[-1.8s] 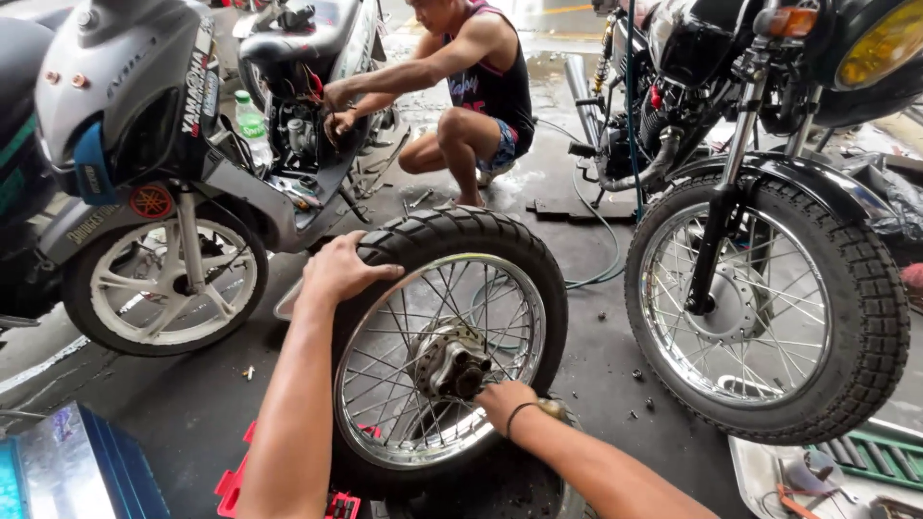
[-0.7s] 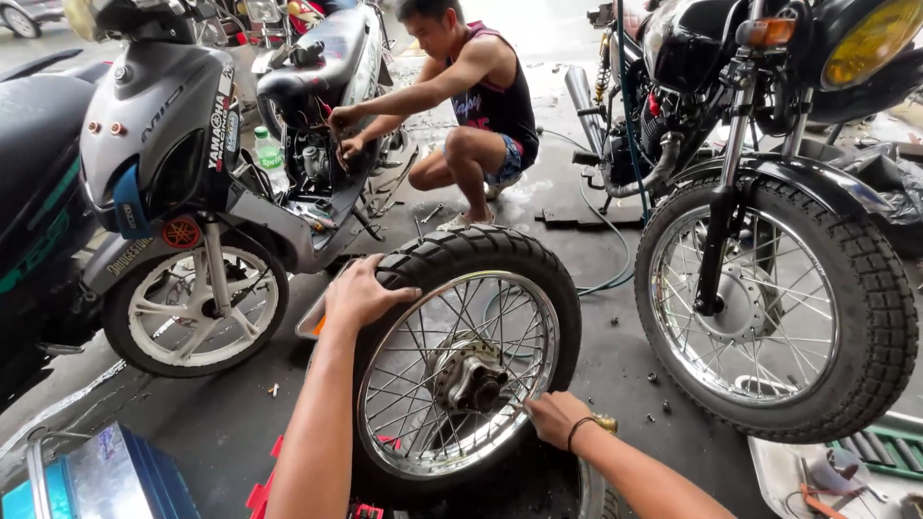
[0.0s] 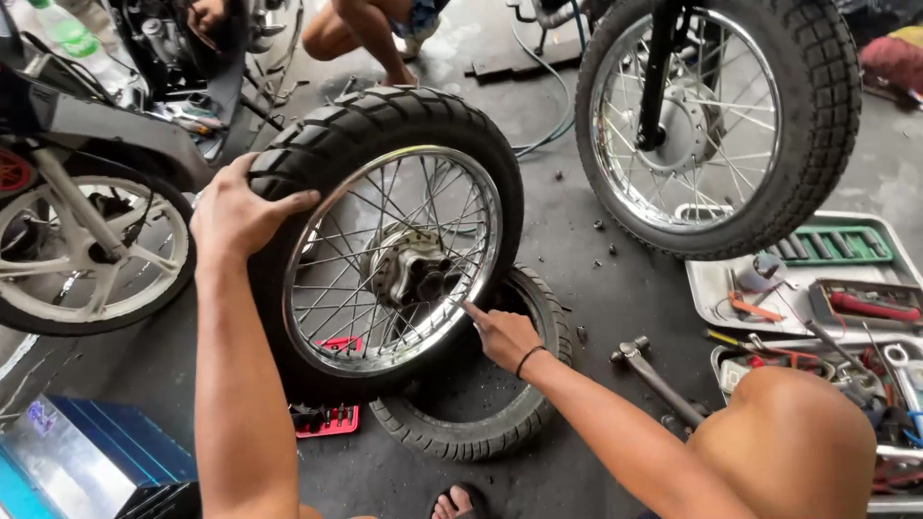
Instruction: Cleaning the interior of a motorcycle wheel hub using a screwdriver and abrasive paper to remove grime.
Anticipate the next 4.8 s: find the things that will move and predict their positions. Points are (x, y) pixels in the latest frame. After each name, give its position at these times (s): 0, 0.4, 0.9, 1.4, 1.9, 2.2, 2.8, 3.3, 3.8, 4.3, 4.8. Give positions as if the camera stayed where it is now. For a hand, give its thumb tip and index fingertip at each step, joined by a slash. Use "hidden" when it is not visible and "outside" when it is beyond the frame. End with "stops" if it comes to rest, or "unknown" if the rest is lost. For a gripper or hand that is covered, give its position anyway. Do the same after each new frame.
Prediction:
spoked motorcycle wheel with knobby tire: (387, 252) (394, 256) (400, 260) (409, 259) (410, 249) (411, 254) (414, 253) (420, 248) (414, 258) stops
yellow-handled screwdriver: (476, 314) (470, 310) (482, 324) (475, 338) (467, 327) (464, 334) (469, 338) (473, 331) (491, 322) (524, 315) (494, 330)
left hand: (315, 206)/(265, 163) (324, 221)/(269, 171) (364, 248)/(287, 185) (370, 251)/(297, 192) (380, 253)/(307, 203) (384, 258)/(311, 205) (381, 265)/(312, 212) (376, 257)/(309, 204) (379, 260)/(313, 214) stops
right hand: (483, 326)/(468, 308) (474, 314)/(472, 319) (484, 323)/(478, 320) (473, 341)/(463, 329) (477, 336)/(463, 325) (470, 332)/(463, 324) (457, 335)/(457, 341) (467, 341)/(477, 342) (488, 330)/(488, 337) (495, 304)/(510, 318) (489, 327)/(495, 334)

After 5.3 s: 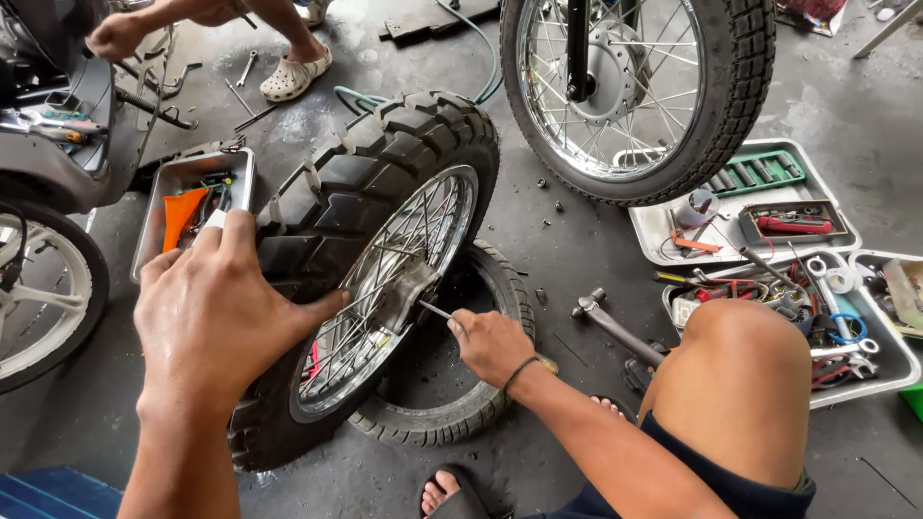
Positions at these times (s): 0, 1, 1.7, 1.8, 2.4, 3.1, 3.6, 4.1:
spoked motorcycle wheel with knobby tire: (369, 281) (373, 279) (377, 273) (373, 277) (374, 272) (369, 276) (372, 277) (350, 263)
yellow-handled screwdriver: (464, 323) (449, 308) (454, 308) (474, 307) (473, 302) (472, 307) (469, 309) (741, 264)
left hand: (343, 295)/(246, 246) (347, 299)/(255, 252) (343, 285)/(245, 242) (344, 285)/(244, 240) (349, 288)/(250, 236) (349, 289)/(258, 246) (349, 289)/(258, 245) (304, 264)/(198, 224)
right hand: (454, 323)/(461, 330) (446, 312)/(458, 329) (447, 306)/(460, 316) (444, 304)/(459, 324) (443, 300)/(461, 319) (455, 305)/(475, 317) (453, 305)/(471, 317) (684, 169)/(669, 161)

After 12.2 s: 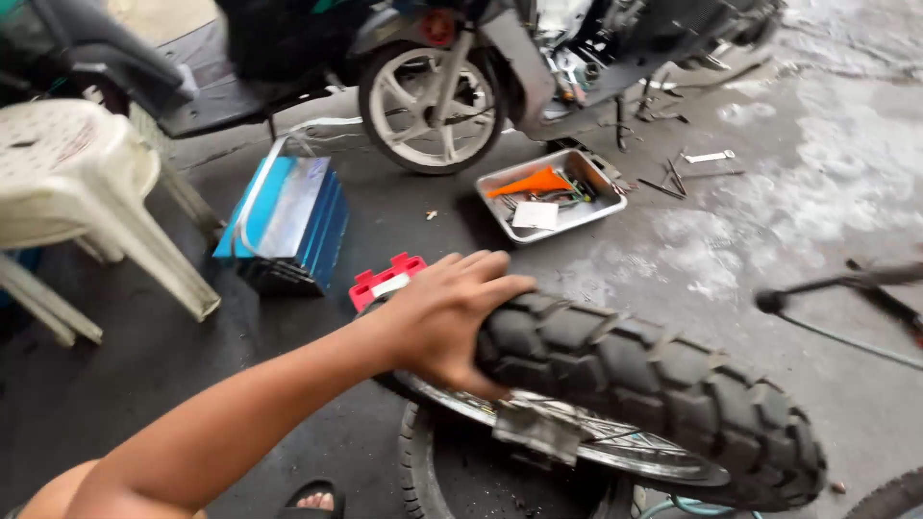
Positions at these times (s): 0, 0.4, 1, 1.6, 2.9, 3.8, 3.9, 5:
spoked motorcycle wheel with knobby tire: (591, 404) (520, 422) (499, 403) (530, 405) (530, 462) outside outside outside
green air hose: (851, 340) (802, 429) outside outside outside outside outside outside
left hand: (504, 391)/(528, 285) (522, 388)/(535, 291) (552, 393)/(569, 290) (537, 381)/(573, 286) (560, 466)/(545, 356) outside/(625, 467) outside/(623, 466) outside/(619, 429)

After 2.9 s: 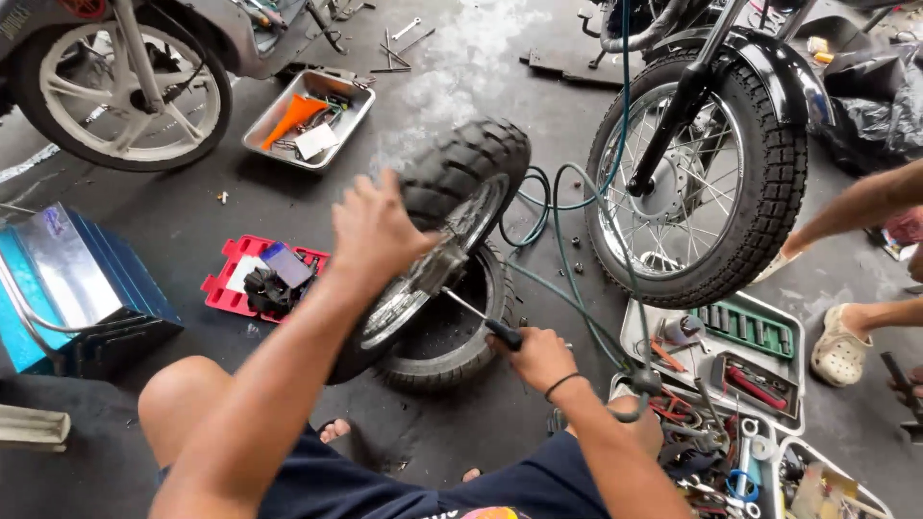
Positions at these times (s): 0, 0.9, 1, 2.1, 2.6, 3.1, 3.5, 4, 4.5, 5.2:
spoked motorcycle wheel with knobby tire: (425, 248) (479, 257) (477, 260) (466, 248) (449, 235) (433, 241) (429, 234) (428, 236) (422, 237) (416, 249)
blue air blow gun with orange trigger: (502, 333) (533, 330) (529, 332) (503, 345) (520, 315) (515, 315) (496, 327) (498, 331) (513, 333) (522, 363)
green air hose: (562, 238) (584, 266) (581, 265) (584, 264) (578, 266) (581, 270) (577, 273) (578, 280) (578, 279) (591, 295)
left hand: (441, 233)/(388, 179) (486, 290)/(471, 200) (487, 289)/(469, 200) (476, 271)/(453, 180) (463, 262)/(435, 171) (450, 249)/(418, 160) (442, 243)/(407, 155) (437, 240)/(405, 153) (425, 231)/(398, 146) (416, 222)/(388, 144)
right hand: (493, 340)/(523, 356) (524, 336)/(550, 358) (519, 334)/(544, 358) (490, 349)/(516, 376) (511, 314)/(533, 345) (503, 320)/(523, 349) (487, 330)/(508, 357) (488, 336)/(507, 362) (501, 331)/(531, 360) (507, 368)/(523, 395)

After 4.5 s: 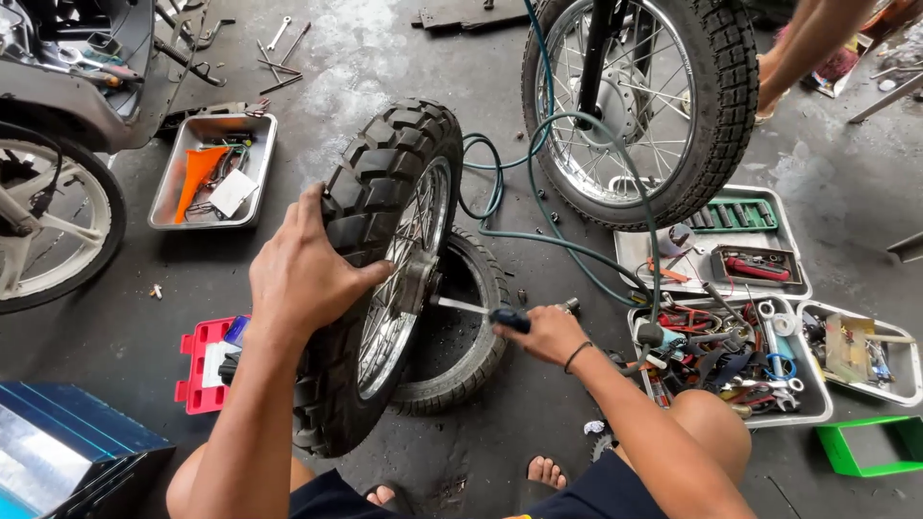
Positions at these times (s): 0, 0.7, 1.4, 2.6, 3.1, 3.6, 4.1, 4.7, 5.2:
spoked motorcycle wheel with knobby tire: (384, 277) (382, 289) (360, 263) (413, 310) (413, 308) (408, 307) (407, 304) stops
blue air blow gun with orange trigger: (508, 319) (526, 341) (580, 390) stops
green air hose: (548, 238) (565, 246) (532, 186) stops
left hand: (385, 270)/(318, 188) (371, 263)/(305, 187) (311, 222)/(233, 180) (317, 376)/(286, 373) (313, 371)/(281, 365) (316, 370)/(283, 366) (318, 368)/(284, 365) (323, 367)/(289, 365) (326, 361)/(292, 359)
right hand: (497, 325)/(535, 340) (514, 354)/(538, 373) (460, 316)/(466, 333) (533, 300)/(555, 286) (508, 298)/(516, 279) (465, 307)/(444, 292) (442, 328)/(446, 295) (452, 322)/(447, 296) (433, 314)/(411, 293)

